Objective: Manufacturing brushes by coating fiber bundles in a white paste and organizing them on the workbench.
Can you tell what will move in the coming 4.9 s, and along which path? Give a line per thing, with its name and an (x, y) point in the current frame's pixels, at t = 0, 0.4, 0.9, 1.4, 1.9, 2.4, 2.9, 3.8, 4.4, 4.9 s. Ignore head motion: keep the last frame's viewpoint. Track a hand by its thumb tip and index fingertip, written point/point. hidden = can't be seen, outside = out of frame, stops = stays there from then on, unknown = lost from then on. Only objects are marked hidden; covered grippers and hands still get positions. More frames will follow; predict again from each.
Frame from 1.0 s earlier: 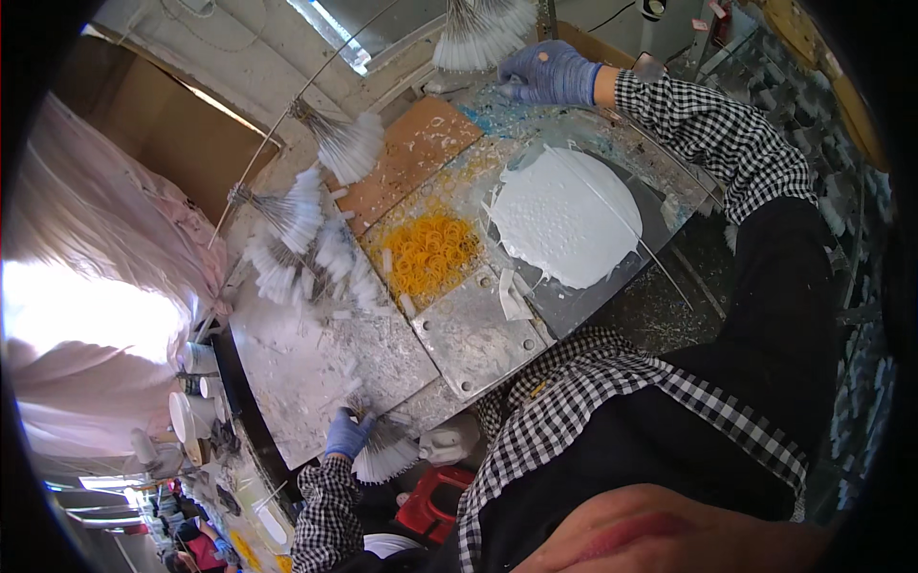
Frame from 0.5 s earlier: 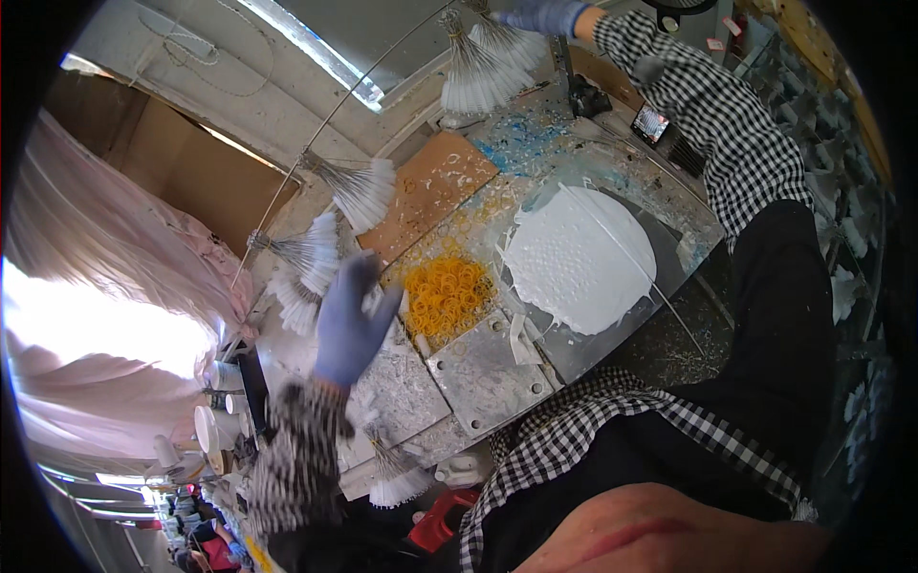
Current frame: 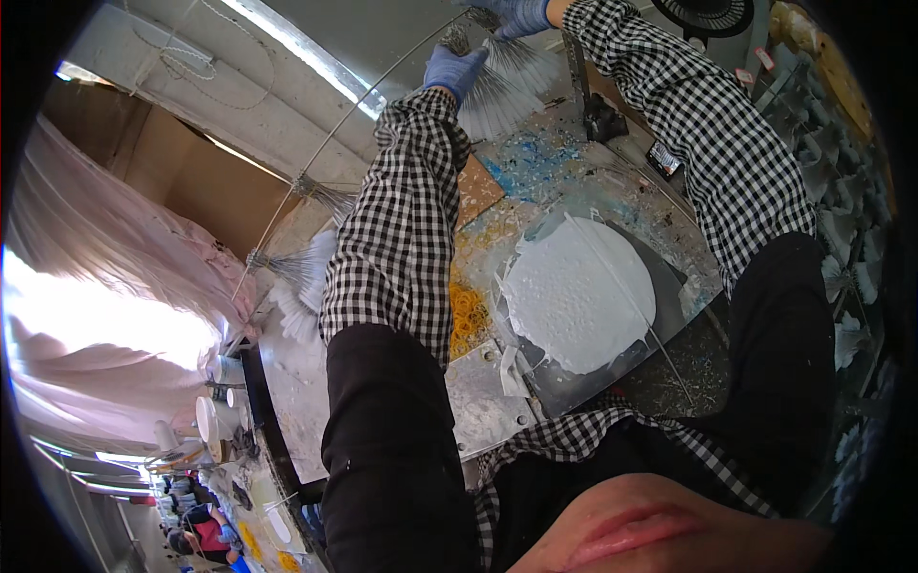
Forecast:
long thin metal rod: (366, 95) (366, 95) (366, 95) (366, 95) (366, 95) (366, 95) (366, 95) (326, 135) (320, 145) (300, 150)
fanned white fiber bundle: (488, 92) (451, 122) (428, 140) (429, 139) (429, 128) (425, 131) (417, 126) (415, 129) (408, 124) (378, 138)
fanned white fiber bundle: (525, 60) (508, 61) (509, 68) (484, 81) (484, 81) (484, 81) (484, 81) (468, 77) (449, 77) hidden
fanned white fiber bundle: (330, 199) (330, 199) (330, 199) (330, 199) (330, 199) (330, 199) (330, 199) (324, 207) (308, 198) (280, 200)
fanned white fiber bundle: (301, 268) (301, 268) (301, 268) (301, 268) (301, 268) (301, 268) (301, 268) (274, 266) (251, 255) (228, 247)
left hand: (483, 50)/(453, 50) (445, 65)/(443, 73) (412, 94)/(413, 94) (406, 93)/(409, 93) (404, 74)/(406, 67) (405, 84)/(401, 84) (399, 127)/(378, 109) (270, 240)/(258, 225) (255, 237)/(251, 223) (226, 250)/(220, 234)
right hand: (499, 35)/outside (490, 28)/outside (475, 32)/(440, 4) (406, 71)/(365, 59) (391, 88)/(364, 74) (392, 100)/(375, 70) (391, 93)/(369, 66) (441, 20)/(439, 33) (460, 32)/(455, 36) (409, 59)/(407, 59)

